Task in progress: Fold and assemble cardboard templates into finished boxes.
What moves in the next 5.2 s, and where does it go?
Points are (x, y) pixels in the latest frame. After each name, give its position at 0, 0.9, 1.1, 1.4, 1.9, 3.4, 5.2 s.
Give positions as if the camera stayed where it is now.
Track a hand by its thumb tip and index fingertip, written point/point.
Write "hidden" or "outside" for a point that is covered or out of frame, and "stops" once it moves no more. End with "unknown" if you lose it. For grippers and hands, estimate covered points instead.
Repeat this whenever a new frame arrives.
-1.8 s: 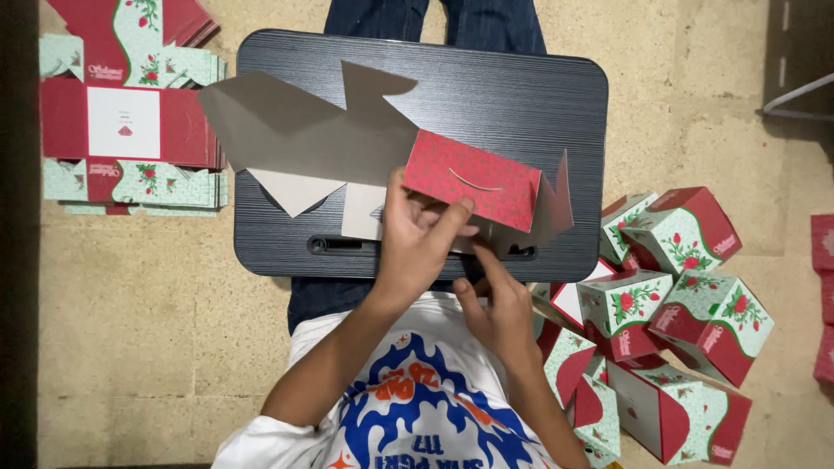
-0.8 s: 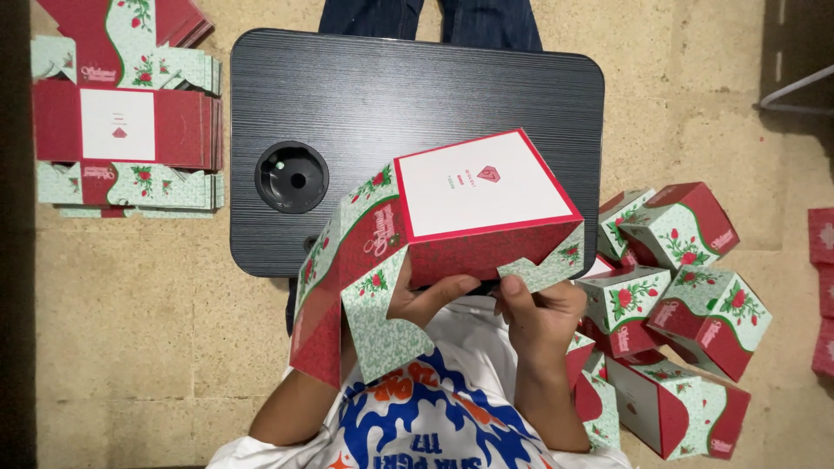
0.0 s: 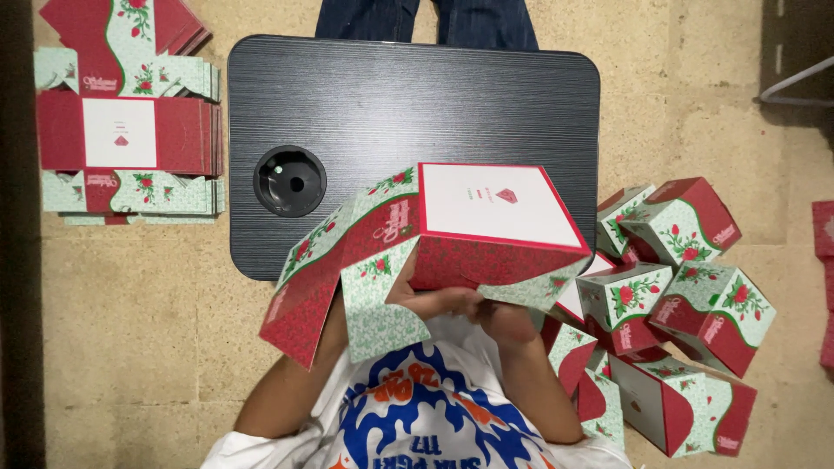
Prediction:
red and green floral cardboard box: (443, 248) (475, 166) (474, 163) (473, 161) (489, 204) (477, 168) (495, 176)
left hand: (482, 297)/(453, 225) (412, 204)/(423, 197) (373, 199)/(393, 185) (379, 203)/(399, 194) (426, 218)/(437, 207) (431, 194)/(460, 169) (442, 214)/(435, 219)
right hand: (447, 316)/(451, 299) (437, 317)/(437, 303) (498, 281)/(494, 257) (497, 256)/(485, 241) (533, 219)/(557, 200) (467, 266)/(474, 233) (536, 282)/(518, 239)

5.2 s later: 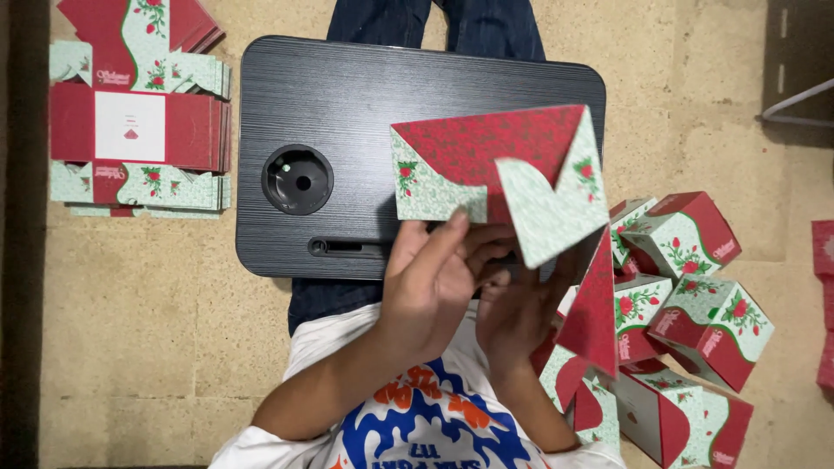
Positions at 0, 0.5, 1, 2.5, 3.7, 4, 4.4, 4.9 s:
red and green floral cardboard box: (508, 182) (495, 199) (505, 200) (473, 145) (451, 150) (456, 147) stops
left hand: (457, 218)/(449, 223) (488, 275)/(460, 222) (500, 290)/(483, 237) (414, 182)/(413, 202) (387, 163)/(406, 134) (394, 162)/(410, 137) (398, 162)/(409, 135) (400, 166)/(414, 141)
right hand: (544, 289)/(526, 246) (571, 283)/(558, 287) (535, 285)/(534, 311) (395, 358)/(404, 360) (516, 179)/(506, 140) (522, 173)/(509, 134) (516, 173)/(507, 132) (527, 171)/(514, 134)

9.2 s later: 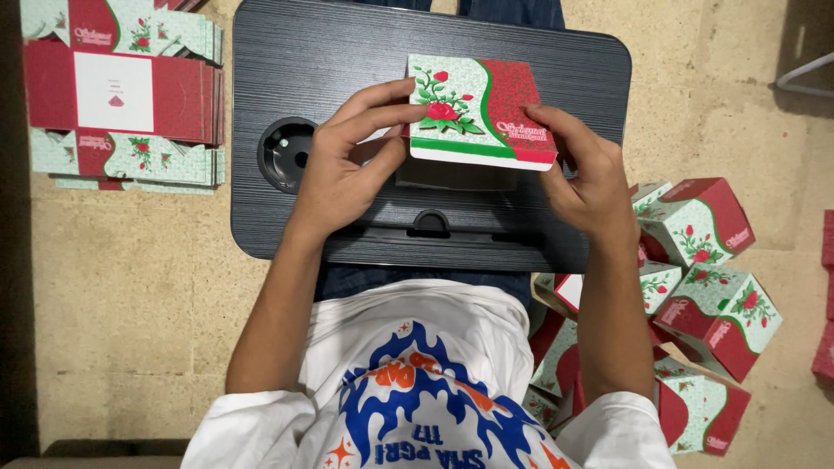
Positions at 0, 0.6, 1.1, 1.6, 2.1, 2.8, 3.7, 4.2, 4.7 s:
right hand: (543, 149)/(531, 110) (540, 150)/(529, 113) (539, 149)/(530, 112) (540, 150)/(530, 113) (541, 149)/(530, 112) (540, 151)/(530, 113) (541, 152)/(527, 115) (539, 154)/(523, 114) (531, 156)/(516, 119)

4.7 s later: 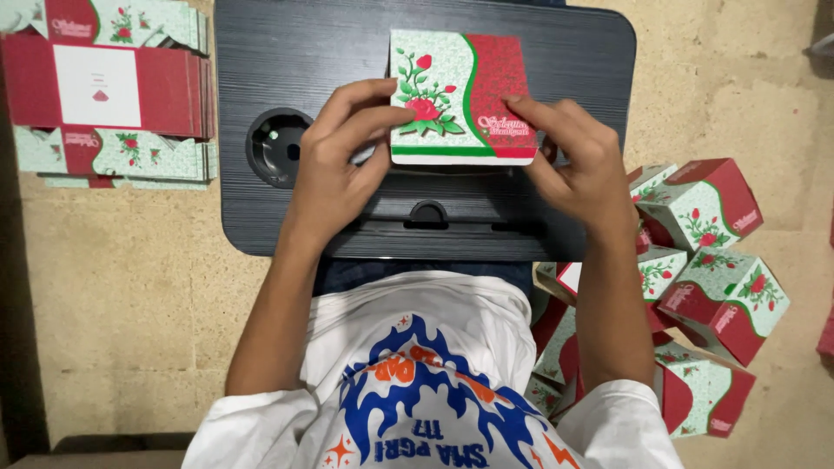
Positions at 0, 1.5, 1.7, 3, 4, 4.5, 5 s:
red and green floral cardboard box: (460, 99) (447, 99) (450, 99) (453, 113) (462, 131) (457, 132) (451, 128)
left hand: (382, 134)/(414, 114) (397, 133)/(393, 100) (419, 126)/(401, 40) (441, 183)/(438, 128) (425, 200)/(429, 171) (413, 195)/(418, 180) (404, 192)/(424, 171)
right hand: (531, 139)/(514, 101) (529, 146)/(525, 109) (494, 129)/(511, 66) (458, 191)/(466, 127) (502, 202)/(504, 185) (498, 199)/(499, 188) (499, 196)/(501, 175)

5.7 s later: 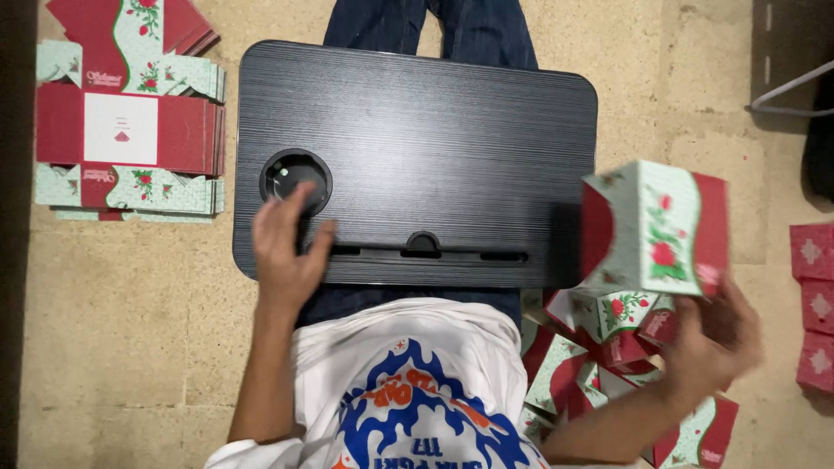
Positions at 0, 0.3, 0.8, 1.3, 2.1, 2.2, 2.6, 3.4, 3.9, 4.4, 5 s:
red and green floral cardboard box: (655, 231) (684, 297) (665, 164) (643, 186) stops
flat floral cardboard box template: (124, 125) (124, 125) (124, 125) (124, 125) (124, 125) (124, 125) (138, 126) (89, 30) (425, 168) (475, 148) (414, 159)
left hand: (337, 224)/(312, 188) (259, 222)/(240, 195) (276, 222)/(251, 196) (274, 221)/(251, 195) (199, 195)/(188, 174) (215, 184)/(178, 163) (227, 208)/(211, 177) outside (278, 184)/(285, 171) (480, 323)/(468, 319) (474, 154)/(454, 114)
right hand: (678, 293)/(718, 276) (712, 341)/(734, 320) (624, 202)/(646, 195) (604, 205)/(613, 193) (602, 217)/(604, 211) (595, 202)/(606, 186) (590, 222)/(602, 184) (650, 219)/(664, 202) (555, 260)/(552, 251) (442, 246)/(450, 193) (465, 233)/(475, 157)

